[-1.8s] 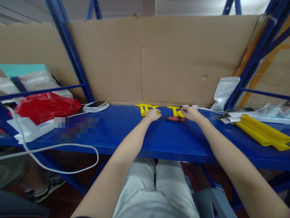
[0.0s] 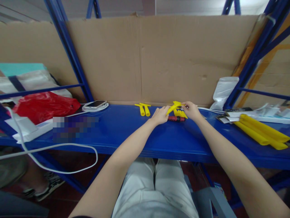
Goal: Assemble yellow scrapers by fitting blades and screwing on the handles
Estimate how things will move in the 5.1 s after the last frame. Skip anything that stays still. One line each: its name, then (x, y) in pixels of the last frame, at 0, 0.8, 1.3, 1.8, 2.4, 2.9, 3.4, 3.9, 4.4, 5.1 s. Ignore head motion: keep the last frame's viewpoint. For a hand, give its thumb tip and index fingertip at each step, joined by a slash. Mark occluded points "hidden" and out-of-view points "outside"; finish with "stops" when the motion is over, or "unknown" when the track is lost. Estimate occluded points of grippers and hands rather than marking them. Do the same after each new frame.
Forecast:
yellow T-shaped scraper handle: (172, 108) (167, 109) (167, 111) (167, 111) (168, 110) stops
metal scraper blade: hidden hidden (199, 114) (199, 114) (175, 105) (174, 106) (173, 105) (173, 105) (173, 106) (174, 108)
left hand: (167, 114)/(171, 108) (164, 112)/(165, 111) (166, 114)/(166, 114) (166, 114)/(166, 114) (167, 114)/(167, 113) (169, 112)/(170, 110) (168, 113)/(173, 106) stops
right hand: (182, 106)/(179, 104) (183, 107)/(180, 107) (196, 112)/(205, 114) (197, 112)/(203, 112) (179, 108)/(180, 109) (176, 108)/(178, 108) (175, 109)/(176, 109) (175, 108)/(176, 110) (187, 113)/(189, 115) (187, 115)/(187, 115)

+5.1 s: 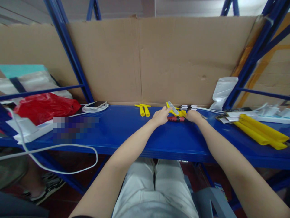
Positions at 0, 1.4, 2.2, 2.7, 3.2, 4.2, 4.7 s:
yellow plastic clamp plate: (184, 113) (181, 110) (178, 112) stops
right hand: (187, 115)/(187, 115) (176, 104)/(180, 106) (173, 106)/(177, 109) (174, 107)/(180, 110) (176, 106)/(178, 108) (195, 116)/(190, 114) (194, 116)/(191, 115)

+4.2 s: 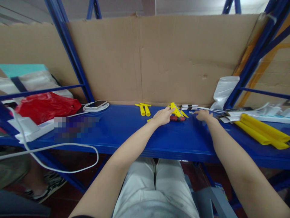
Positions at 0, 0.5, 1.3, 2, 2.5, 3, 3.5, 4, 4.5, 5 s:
yellow T-shaped scraper handle: (172, 111) (172, 111) (173, 113) (174, 113) (174, 112) (173, 112) (158, 111) (160, 113) stops
yellow plastic clamp plate: (176, 110) (177, 111) (178, 113) (180, 113) (179, 110) (178, 111) (162, 96) (164, 99) (167, 102) (167, 102)
left hand: (170, 115)/(174, 110) (170, 116)/(175, 111) (171, 116)/(177, 112) (173, 117)/(179, 113) (173, 115)/(177, 110) (170, 115)/(174, 106) (162, 103)/(164, 98) (165, 107)/(165, 106) (167, 109)/(166, 108) (167, 110)/(167, 109)
right hand: (195, 116)/(191, 113) (195, 115)/(191, 114) (187, 112)/(187, 113) (178, 107)/(179, 107) (176, 108)/(178, 110) (177, 107)/(177, 109) (195, 117)/(191, 112) (194, 116)/(190, 112) (193, 115)/(191, 114) (192, 116)/(189, 116)

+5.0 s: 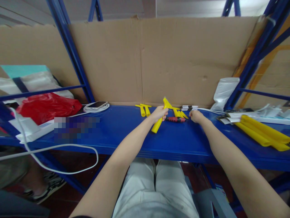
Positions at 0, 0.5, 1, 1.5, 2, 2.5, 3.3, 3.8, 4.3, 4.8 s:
yellow plastic clamp plate: (168, 103) (171, 105) (172, 106) (165, 104) (163, 104) (162, 104) (162, 105) (162, 104) (159, 105) (158, 103)
red and black screwdriver: (175, 120) (175, 120) (175, 120) (174, 119) (175, 116) (188, 103) (188, 100) (189, 100) (185, 100) (184, 100)
small silver screw: (190, 114) (176, 108) (174, 107) hidden hidden hidden (164, 108) (165, 108) (163, 107) (162, 106)
left hand: (168, 111)/(167, 110) (171, 113)/(170, 112) (171, 113)/(170, 112) (165, 111)/(166, 110) (164, 111)/(164, 110) (163, 111)/(162, 109) (163, 111)/(163, 110) (164, 111)/(164, 110) (161, 111)/(161, 109) (161, 110)/(160, 109)
right hand: (192, 117)/(189, 117) (175, 108)/(179, 107) (173, 108)/(177, 107) (175, 120)/(176, 119) (177, 119)/(175, 117) (193, 92)/(193, 95) (200, 90)/(198, 93) (200, 90)/(201, 94) (193, 96)/(194, 94) (196, 90)/(193, 94)

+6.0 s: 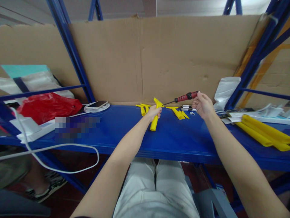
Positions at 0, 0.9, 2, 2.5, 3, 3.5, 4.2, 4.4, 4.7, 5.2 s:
red and black screwdriver: (184, 97) (183, 99) (185, 100) (184, 98) (184, 98) (185, 100) (186, 99) (186, 100) (188, 100) (184, 106)
right hand: (197, 90)/(199, 96) (197, 90)/(198, 97) (199, 89)/(196, 96) (197, 91)/(197, 95) (197, 91)/(198, 96) (196, 92)/(198, 97) (194, 92)/(197, 98) (194, 92)/(198, 99) (198, 91)/(201, 97) (189, 96)/(195, 101)

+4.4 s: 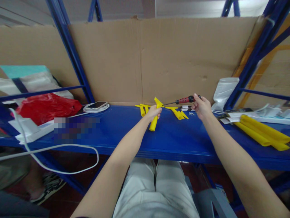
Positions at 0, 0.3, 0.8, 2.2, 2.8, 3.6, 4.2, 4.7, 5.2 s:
yellow T-shaped scraper handle: (156, 116) (157, 116) (157, 116) (158, 116) (158, 116) (159, 116) (167, 111) (170, 111) (169, 110)
yellow plastic clamp plate: (159, 102) (161, 102) (161, 103) (162, 103) (163, 103) (164, 104) (173, 110) stops
red and black screwdriver: (184, 100) (187, 100) (183, 107) (167, 121) stops
small silver screw: hidden hidden hidden hidden hidden (194, 114) (191, 118) (179, 109) (176, 109)
left hand: (162, 110)/(160, 108) (163, 111)/(162, 109) (163, 111)/(162, 109) (164, 111)/(163, 109) (165, 112)/(164, 108) (166, 112)/(166, 109) (165, 116)/(172, 109) (167, 116)/(175, 111) (167, 114)/(174, 109)
right hand: (193, 92)/(197, 99) (196, 91)/(200, 97) (188, 97)/(194, 101) unknown

